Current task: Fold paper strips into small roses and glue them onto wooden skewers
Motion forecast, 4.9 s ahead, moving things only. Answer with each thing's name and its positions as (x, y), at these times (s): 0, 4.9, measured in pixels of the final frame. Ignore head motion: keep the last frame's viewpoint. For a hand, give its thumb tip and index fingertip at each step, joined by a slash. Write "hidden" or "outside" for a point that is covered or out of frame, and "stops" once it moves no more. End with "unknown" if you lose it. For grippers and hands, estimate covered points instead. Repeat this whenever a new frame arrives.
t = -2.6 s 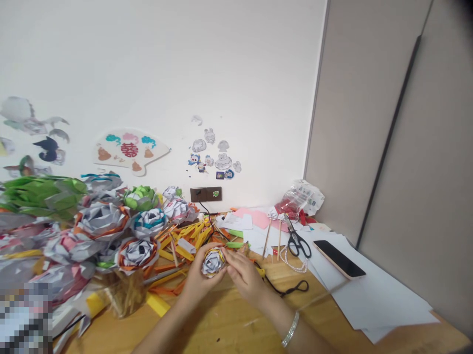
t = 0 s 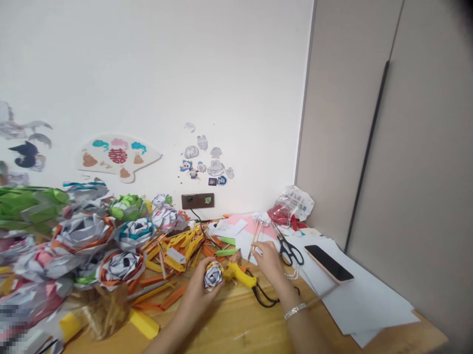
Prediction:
yellow and white paper rose: (214, 274) (206, 268)
left hand: (220, 280)/(215, 261) (219, 267)/(211, 261)

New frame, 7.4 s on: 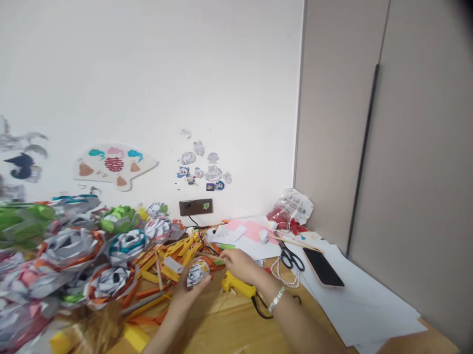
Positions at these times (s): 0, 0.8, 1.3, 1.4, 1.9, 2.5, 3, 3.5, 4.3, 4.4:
yellow and white paper rose: hidden (205, 282) (211, 286) (211, 287) (214, 290) stops
right hand: (225, 261)/(218, 263) (227, 271)/(222, 271) (224, 275)/(224, 276) (223, 276)/(228, 278) (222, 277)/(231, 277) (225, 276)/(221, 275) (224, 276)/(229, 280) (224, 277)/(226, 279) (227, 281)/(222, 283) (225, 281)/(222, 283)

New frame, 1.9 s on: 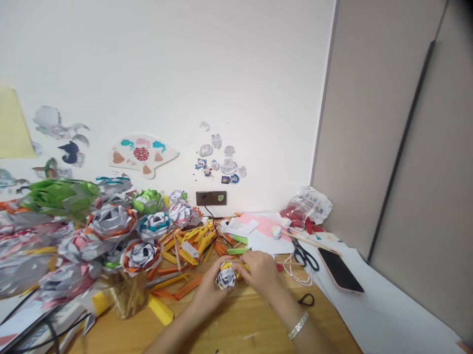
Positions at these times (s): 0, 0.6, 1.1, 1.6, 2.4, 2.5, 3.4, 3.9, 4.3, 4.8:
right hand: (235, 265)/(243, 266) (238, 264)/(234, 263) (237, 263)/(242, 268) (237, 264)/(239, 267) (239, 269)/(235, 270) (237, 269)/(234, 270) (237, 266)/(235, 268) (237, 265)/(236, 268) (236, 263)/(237, 257) (235, 262)/(233, 266)

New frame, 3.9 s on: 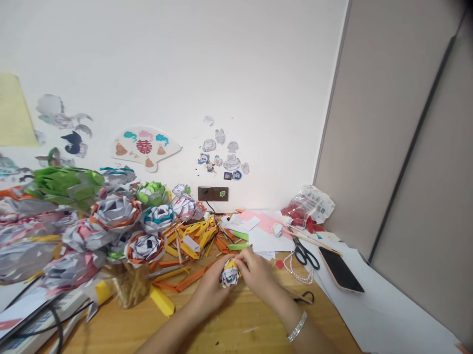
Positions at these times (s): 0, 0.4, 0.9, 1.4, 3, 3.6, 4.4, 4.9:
left hand: (231, 282)/(238, 258) (231, 279)/(236, 254) (230, 279)/(236, 256) (231, 278)/(236, 255) (232, 280)/(234, 254) (234, 276)/(234, 258) (234, 277)/(233, 259) (231, 272)/(232, 255)
right hand: (238, 260)/(237, 263) (237, 258)/(238, 253) (237, 257)/(235, 261) (240, 261)/(234, 259) (239, 258)/(239, 260) (238, 260)/(234, 262) (240, 262)/(232, 262) (238, 258)/(236, 253)

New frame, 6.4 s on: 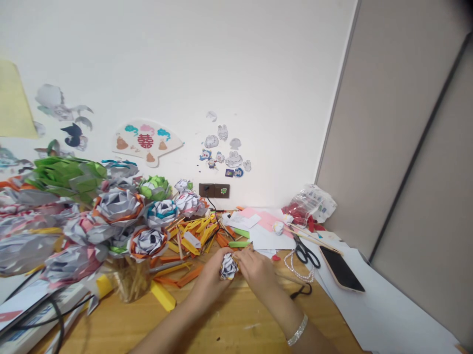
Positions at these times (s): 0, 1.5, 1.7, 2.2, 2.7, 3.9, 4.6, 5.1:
left hand: (230, 272)/(236, 255) (227, 284)/(241, 257) (229, 286)/(240, 255) (235, 274)/(239, 252) (234, 275)/(241, 252) (230, 277)/(239, 251) stops

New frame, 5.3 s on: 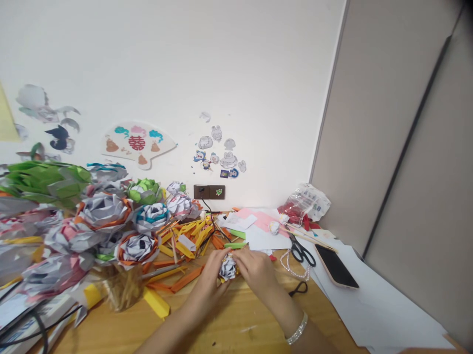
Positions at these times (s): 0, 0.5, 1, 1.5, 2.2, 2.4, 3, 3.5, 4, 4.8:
right hand: (236, 259)/(231, 257) (239, 253)/(232, 246) (241, 250)/(237, 250) (236, 256)/(235, 258) stops

